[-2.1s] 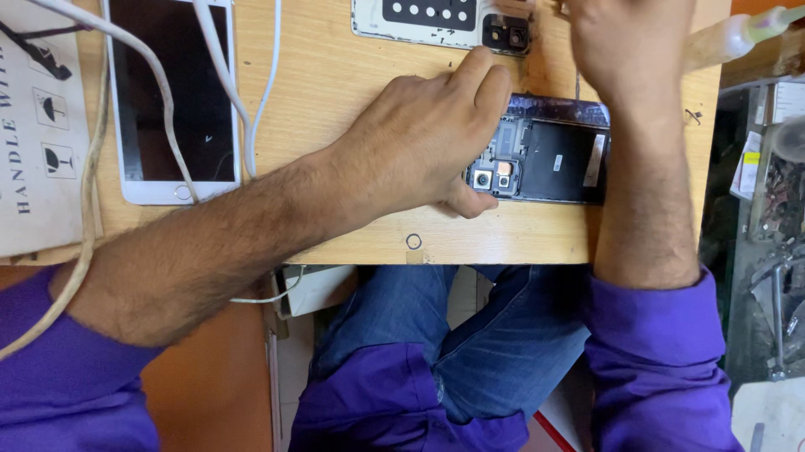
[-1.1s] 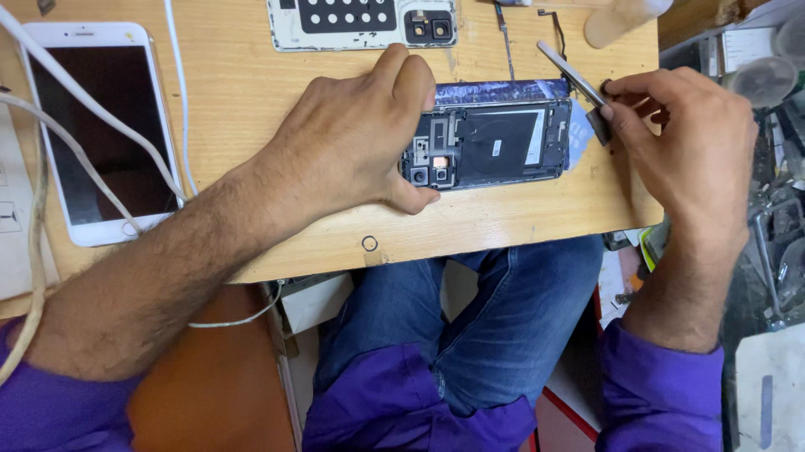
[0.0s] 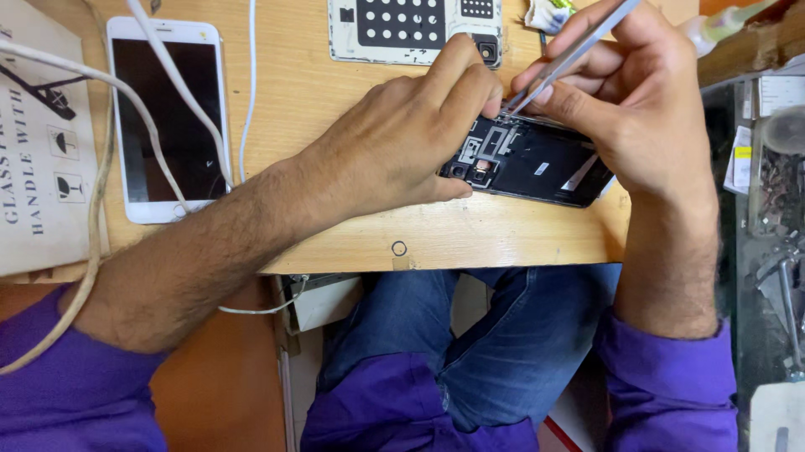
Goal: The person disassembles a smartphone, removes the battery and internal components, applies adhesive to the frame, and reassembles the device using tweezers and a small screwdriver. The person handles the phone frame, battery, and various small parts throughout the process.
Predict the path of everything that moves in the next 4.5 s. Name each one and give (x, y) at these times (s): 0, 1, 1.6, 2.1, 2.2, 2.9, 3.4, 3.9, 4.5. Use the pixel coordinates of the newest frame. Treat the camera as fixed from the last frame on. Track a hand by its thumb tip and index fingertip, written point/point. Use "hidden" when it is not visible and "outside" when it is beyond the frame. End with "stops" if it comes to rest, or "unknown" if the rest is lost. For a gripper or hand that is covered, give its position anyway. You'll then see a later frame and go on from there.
metal tweezers: (572, 55) (563, 66) (533, 69) (526, 81) (526, 79) (530, 84) (624, 65) (594, 202) (743, 274)
black inner cover plate: (528, 159) (524, 159) (526, 160) (524, 163) (523, 163) (522, 172) (517, 180) (513, 181) (645, 222)
left hand: (468, 190)/(483, 102) (471, 189)/(472, 103) (462, 181)/(471, 102) (464, 185)/(479, 97) (465, 184)/(481, 97) (461, 166)/(473, 104) (461, 189)/(480, 120) (461, 190)/(484, 98) (464, 187)/(481, 93)
right hand: (537, 84)/(560, 39) (518, 104)/(517, 86) (525, 106)/(516, 88) (523, 103)/(518, 89) (522, 104)/(517, 89) (529, 98)/(524, 84) (636, 62)/(618, 53) (517, 180)/(534, 161) (679, 220)/(702, 214)

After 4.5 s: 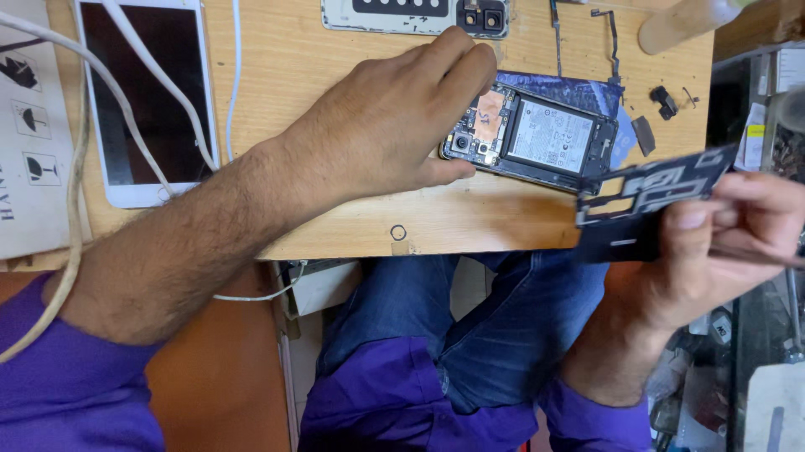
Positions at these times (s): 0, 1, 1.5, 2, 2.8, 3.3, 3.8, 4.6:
metal tweezers: (755, 257) hidden hidden hidden (669, 8) (672, 11) (675, 15) (565, 81)
black inner cover plate: (652, 203) outside (463, 1) outside outside hidden hidden outside
phone battery with white label: (551, 136) (550, 147) (550, 147) (550, 147) (550, 147) (550, 147) (550, 147) (557, 157)
left hand: (462, 168)/(480, 65) outside outside (439, 56)/(423, 29) (427, 27)/(411, 16) unknown

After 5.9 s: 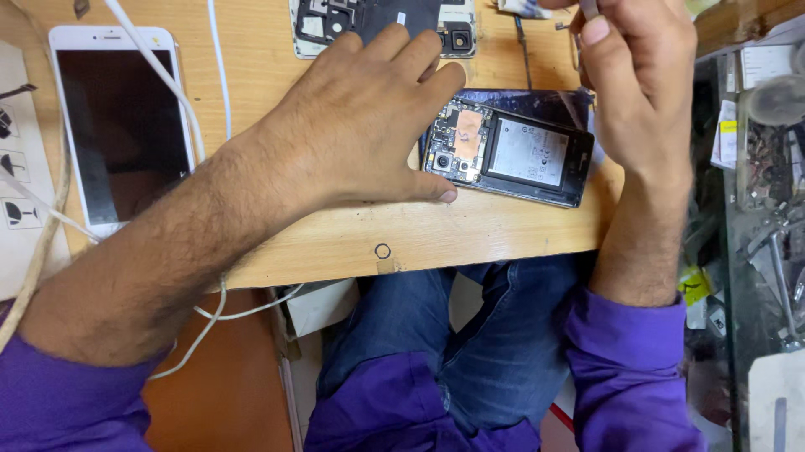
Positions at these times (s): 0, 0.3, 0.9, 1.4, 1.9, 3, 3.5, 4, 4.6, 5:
opened smartphone frame: (507, 152) (500, 157) (483, 179) (499, 171) (496, 194) (504, 192) (527, 218) stops
metal tweezers: (589, 15) (564, 48) (575, 63) stops
phone battery with white label: (528, 153) (522, 159) (504, 182) (517, 170) (507, 195) (514, 190) (540, 216) stops
small dark curved strip: hidden hidden hidden (615, 143) (615, 139) (627, 153) (632, 156) (666, 183) (677, 330) (794, 373)
small gray tape piece: hidden hidden (485, 109) (485, 109) (485, 109) (485, 109) (478, 117) (561, 183) hidden hidden
blue patterned flat panel: (522, 102) (522, 102) (522, 102) (522, 102) (527, 153) (502, 154) (486, 149) stops
left hand: (438, 195)/(439, 82) (432, 193)/(442, 94) (406, 201)/(428, 104) (442, 213)/(463, 107) (420, 216)/(464, 129) (454, 232)/(467, 117) (480, 128)/(487, 88) (554, 190)/(546, 171) (513, 314)/(512, 292) unknown
right hand: (590, 24)/(569, 18) (578, 62)/(586, 37) (639, 85)/(641, 70) (674, 170)/(679, 167) (621, 151)/(631, 139) (581, 262)/(587, 259) (637, 186)/(660, 170) (672, 193)/(686, 184) (678, 353)/(682, 348) (794, 399)/outside

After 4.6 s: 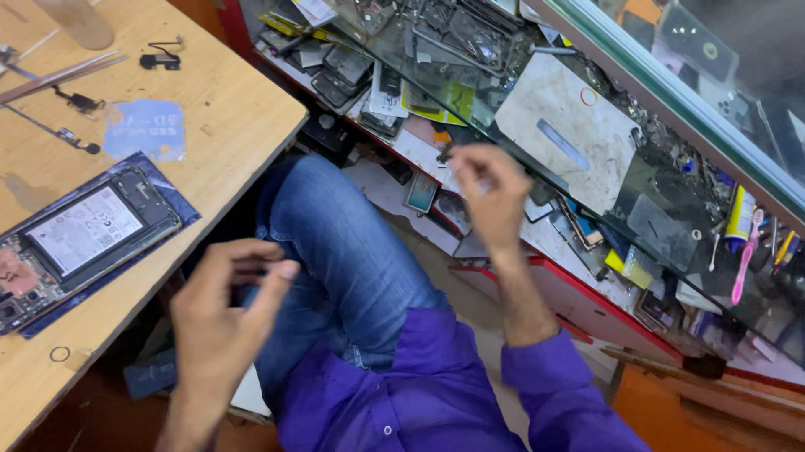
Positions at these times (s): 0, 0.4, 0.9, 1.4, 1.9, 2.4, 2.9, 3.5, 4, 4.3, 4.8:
opened smartphone frame: (76, 242) (76, 242) (76, 242) (35, 230) (38, 233) (25, 239) (34, 234) (32, 237) (12, 241) (8, 242) outside
phone battery with white label: (85, 231) (85, 231) (85, 231) (58, 216) (61, 219) (56, 223) (70, 218) (75, 219) (66, 224) stops
flat metal pry tool: (562, 144) (562, 144) (578, 144) (503, 157) (346, 150) outside outside outside outside outside outside
small dark curved strip: (447, 153) (564, 99) (583, 98) stops
right hand: (459, 169)/(458, 162) (574, 117)/(574, 105) (583, 154)/(594, 145) (516, 113)/(528, 104) (408, 138)/(423, 134) (148, 126)/(141, 86) (138, 149)/(126, 120) (125, 149)/(111, 118) (121, 141)/(108, 106) (127, 151)/(113, 119) (110, 160)/(89, 135)

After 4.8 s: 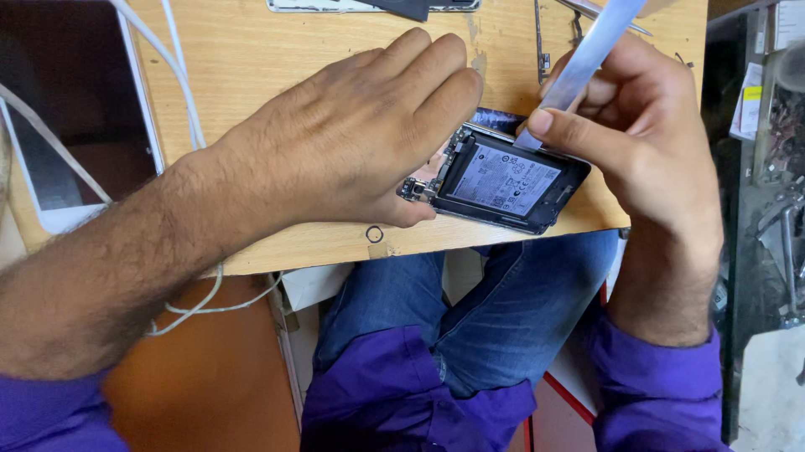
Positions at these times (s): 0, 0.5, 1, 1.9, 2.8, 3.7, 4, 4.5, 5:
opened smartphone frame: (491, 176) (478, 161) (483, 169) (477, 163) (483, 164) (486, 162) (481, 162) (521, 164) (516, 154)
phone battery with white label: (506, 181) (506, 192) (462, 236) (433, 266) (662, 366) outside stops
flat metal pry tool: (584, 63) (575, 71) hidden hidden (599, 324) (570, 65) (564, 6) (628, 81) (628, 81)
blue patterned flat panel: (498, 121) (498, 121) (498, 121) (498, 121) (498, 121) (498, 121) (498, 121) (440, 223) (395, 221)
left hand: (415, 201)/(456, 103) (412, 200)/(447, 98) (417, 205)/(437, 97) (424, 212)/(432, 101) (428, 215)/(438, 89) (416, 209)/(439, 81) (409, 202)/(442, 93) (414, 203)/(481, 90) (423, 202)/(484, 86)
right hand: (538, 123)/(554, 92) (525, 142)/(548, 105) (544, 181)/(577, 180) (437, 303)/(430, 262) (601, 387)/(644, 243) outside (607, 35)/(598, 5) (637, 86)/(533, 118) (635, 128)/(562, 103)

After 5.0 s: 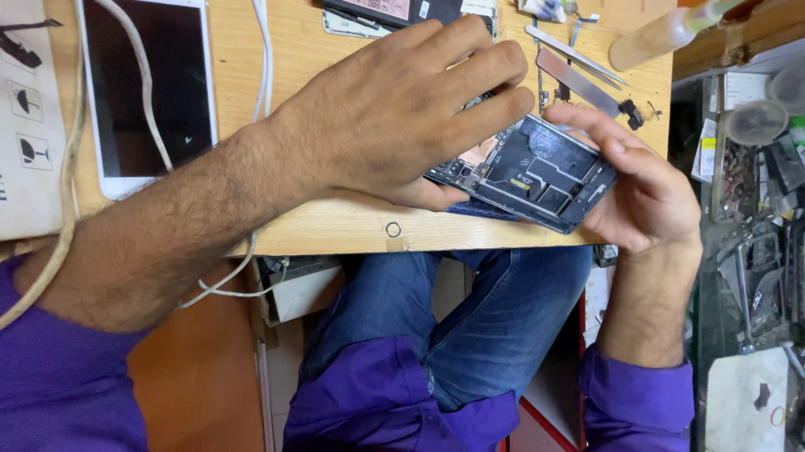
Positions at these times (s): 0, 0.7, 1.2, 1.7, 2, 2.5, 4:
opened smartphone frame: (522, 163) (567, 105) (545, 125) (540, 128) (544, 124) (548, 119) (566, 126)
left hand: (447, 195)/(515, 96) (483, 114)/(483, 91) (485, 111)/(483, 96) (481, 110)/(483, 95) (473, 114)/(479, 102) (468, 114)/(491, 89) (476, 128)/(503, 104)
right hand: (621, 145)/(560, 123) (617, 186)/(549, 110) (585, 216)/(550, 121) (576, 218)/(550, 117) (590, 213)/(536, 121) (591, 210)/(527, 129) (590, 211)/(542, 147)

